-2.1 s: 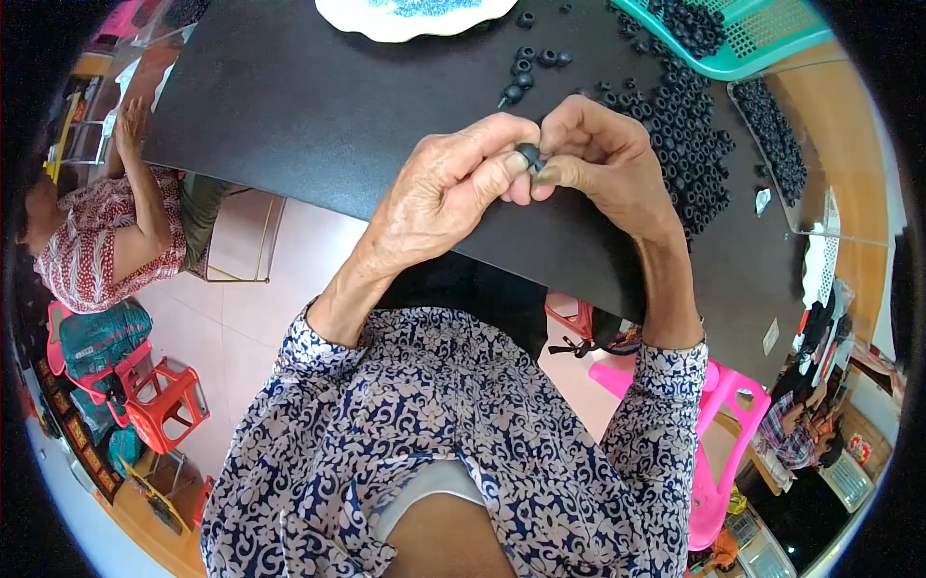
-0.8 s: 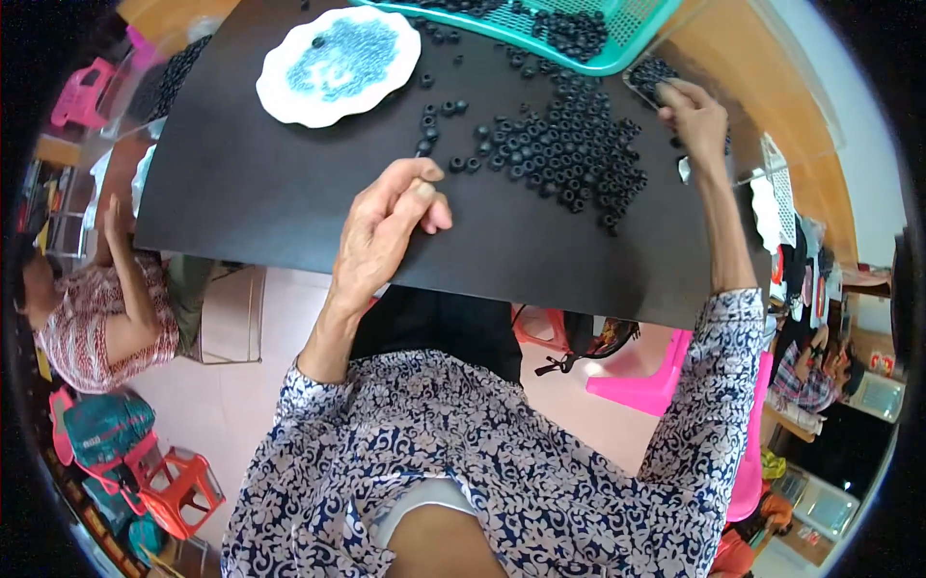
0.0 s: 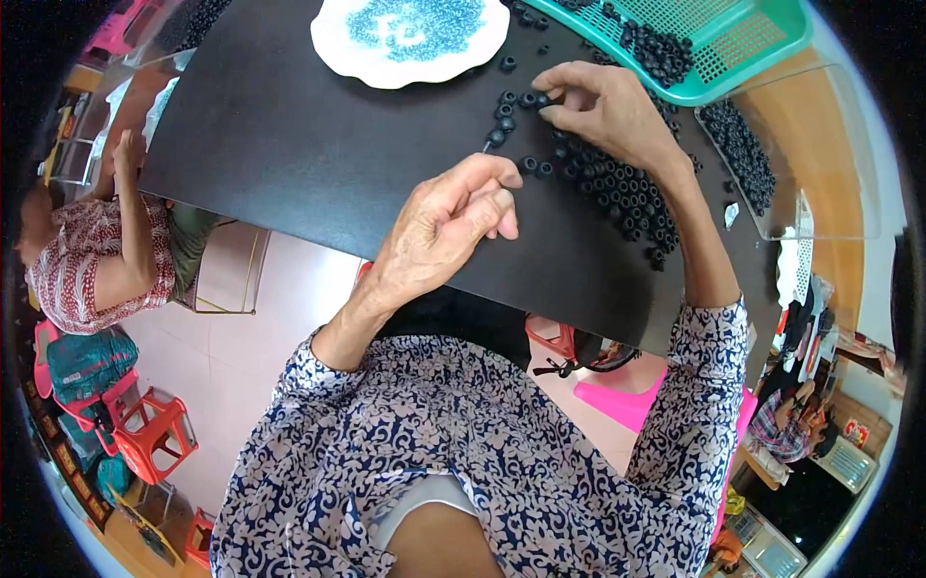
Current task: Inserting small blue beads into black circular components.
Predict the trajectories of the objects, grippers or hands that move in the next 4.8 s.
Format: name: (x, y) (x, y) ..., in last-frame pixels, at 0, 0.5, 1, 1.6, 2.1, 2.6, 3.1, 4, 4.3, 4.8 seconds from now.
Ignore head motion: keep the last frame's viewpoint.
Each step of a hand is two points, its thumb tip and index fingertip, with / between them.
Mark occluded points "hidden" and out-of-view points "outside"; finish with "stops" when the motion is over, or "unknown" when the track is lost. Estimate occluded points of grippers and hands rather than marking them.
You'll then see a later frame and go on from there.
black round component: (543, 100) (502, 169) (467, 199) (446, 209) (474, 189) (496, 199) (498, 202) (461, 161) (481, 173) (490, 169)
small blue bead: hidden hidden hidden hidden hidden hidden hidden (496, 127) (493, 176) hidden
left hand: (504, 192)/(515, 188) (482, 178)/(492, 170) (451, 186)/(486, 183) (422, 193)/(458, 207) (460, 186)/(484, 186) (492, 210)/(501, 198) (498, 218)/(503, 203) (455, 167)/(476, 159) (472, 176)/(490, 172) (479, 171)/(497, 168)
right hand: (555, 105)/(549, 83) (524, 179)/(512, 152) (482, 209)/(479, 177) (461, 218)/(453, 182) (492, 204)/(473, 166) (436, 28)/(428, 20) (401, 17)/(395, 10) (503, 135)/(501, 120) (503, 187)/(498, 170) (508, 179)/(506, 164)

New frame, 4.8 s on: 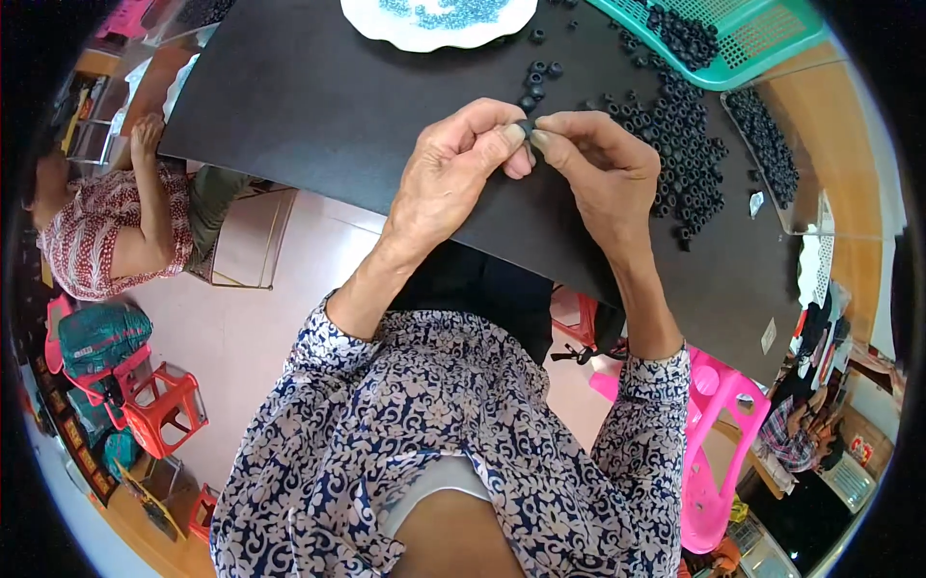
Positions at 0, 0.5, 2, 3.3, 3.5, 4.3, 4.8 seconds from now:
black round component: (525, 127) (510, 134) (512, 127) (495, 136) (492, 137) (495, 139) (503, 125)
small black insert: hidden hidden (542, 130) (533, 131) (527, 141) (516, 147) (514, 136)
left hand: (513, 130)/(530, 129) (500, 133)/(520, 137) (496, 122)/(518, 120) unknown
right hand: (542, 139)/(540, 125) (633, 89)/(626, 71) (547, 143)/(537, 120) (538, 144)/(525, 114) (534, 155)/(528, 128) (527, 163)/(519, 134) (531, 146)/(527, 123)

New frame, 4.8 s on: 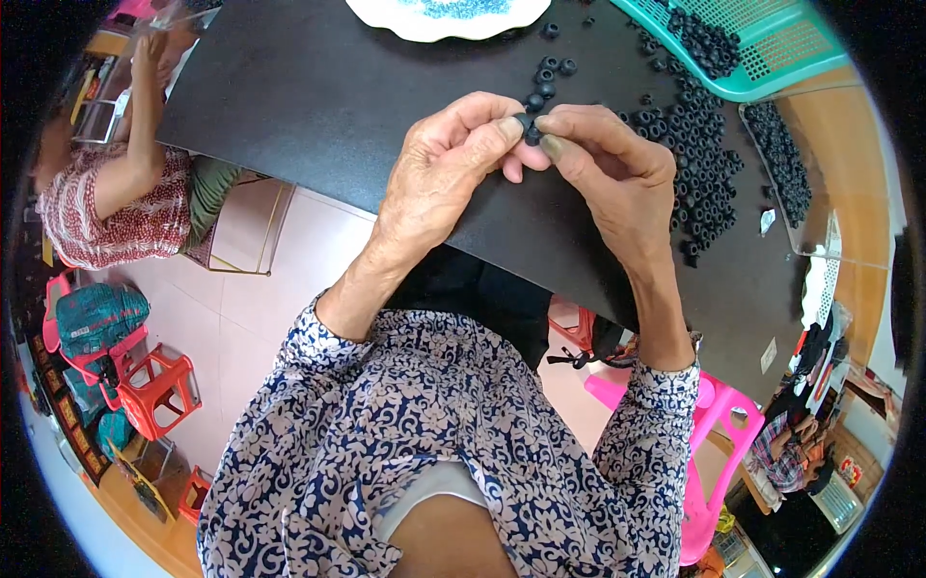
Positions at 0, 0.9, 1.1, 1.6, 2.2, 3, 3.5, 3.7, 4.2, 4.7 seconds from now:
black round component: (522, 123) (531, 121) (532, 122) (528, 120) (537, 134) (541, 141) (547, 148) (538, 128) (540, 133) (552, 148)
small black insert: (534, 136) (550, 128) (555, 130) (553, 130) (550, 147) (548, 155) hidden hidden hidden hidden
left hand: (512, 121)/(535, 122) (524, 119)/(541, 122) (523, 119)/(542, 124) (518, 118)/(541, 121) (530, 137)/(541, 133) (537, 142)/(550, 137) (541, 143)/(560, 151) (529, 129)/(550, 131) (529, 129)/(550, 128) (545, 143)/(564, 149)
right hand: (551, 147)/(548, 123) (553, 146)/(555, 119) (559, 147)/(557, 116) (556, 147)/(560, 124) (560, 159)/(559, 146) (552, 167)/(555, 145) (554, 168)/(554, 124) (555, 151)/(556, 132) (549, 153)/(556, 131) (558, 165)/(570, 138)

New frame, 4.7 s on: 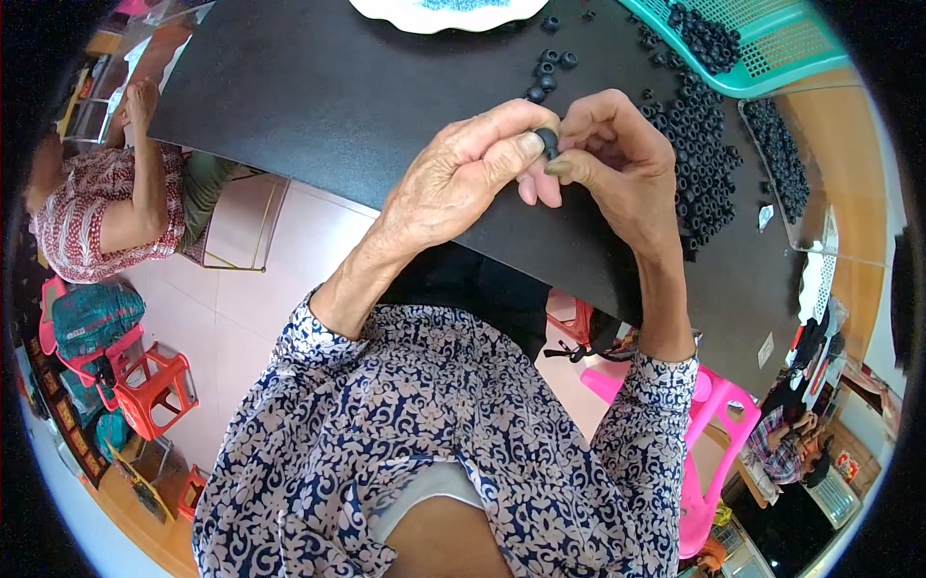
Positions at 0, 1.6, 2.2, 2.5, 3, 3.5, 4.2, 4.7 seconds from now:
black round component: hidden hidden hidden (656, 56) (547, 112) (544, 115) (563, 137) (563, 141)
left hand: (539, 137)/(558, 143) (518, 126)/(542, 144) (525, 136)/(543, 149) (530, 144)/(545, 153) (533, 117)/(541, 108) (533, 113)/(549, 104) (552, 147)/(559, 138) (556, 155)/(558, 142)
right hand: (552, 159)/(565, 131) (551, 161)/(553, 131) (707, 81)/(706, 74) (663, 64)/(662, 46) (556, 125)/(562, 94) (551, 132)/(558, 96) outside outside

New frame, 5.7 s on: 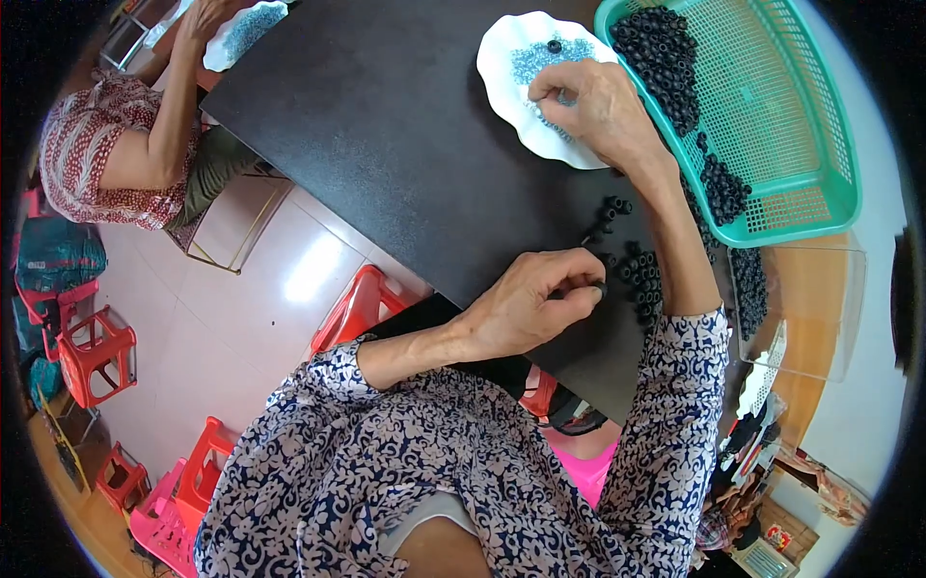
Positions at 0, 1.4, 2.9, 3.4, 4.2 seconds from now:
black round component: (599, 288) (581, 261) (576, 267) (581, 265) (584, 267)
left hand: (591, 299)/(595, 284) (575, 259)/(584, 258) (572, 267)/(583, 263) (578, 265)/(584, 261) (582, 263)/(586, 267)
right hand: (551, 97)/(544, 87) (600, 284)/(603, 261) (591, 280)/(591, 263) (611, 273)/(611, 260) (667, 235)/(671, 222)

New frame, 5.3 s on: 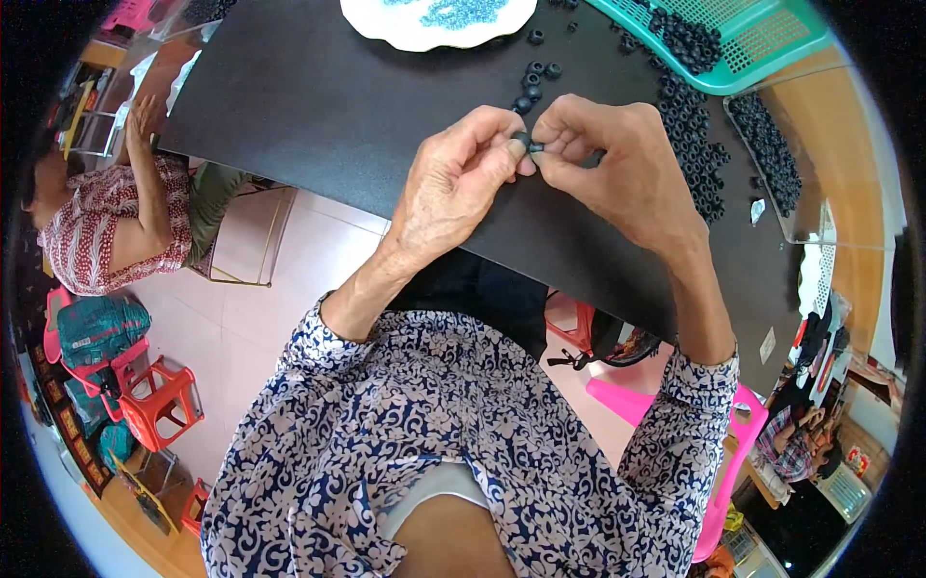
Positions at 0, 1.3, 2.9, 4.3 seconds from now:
left hand: (514, 142)/(524, 136) (512, 133)/(529, 128) (522, 142)/(544, 141) (508, 129)/(529, 128)
right hand: (547, 156)/(560, 141) (534, 152)/(542, 137) (538, 165)/(537, 131) (531, 142)/(532, 133)

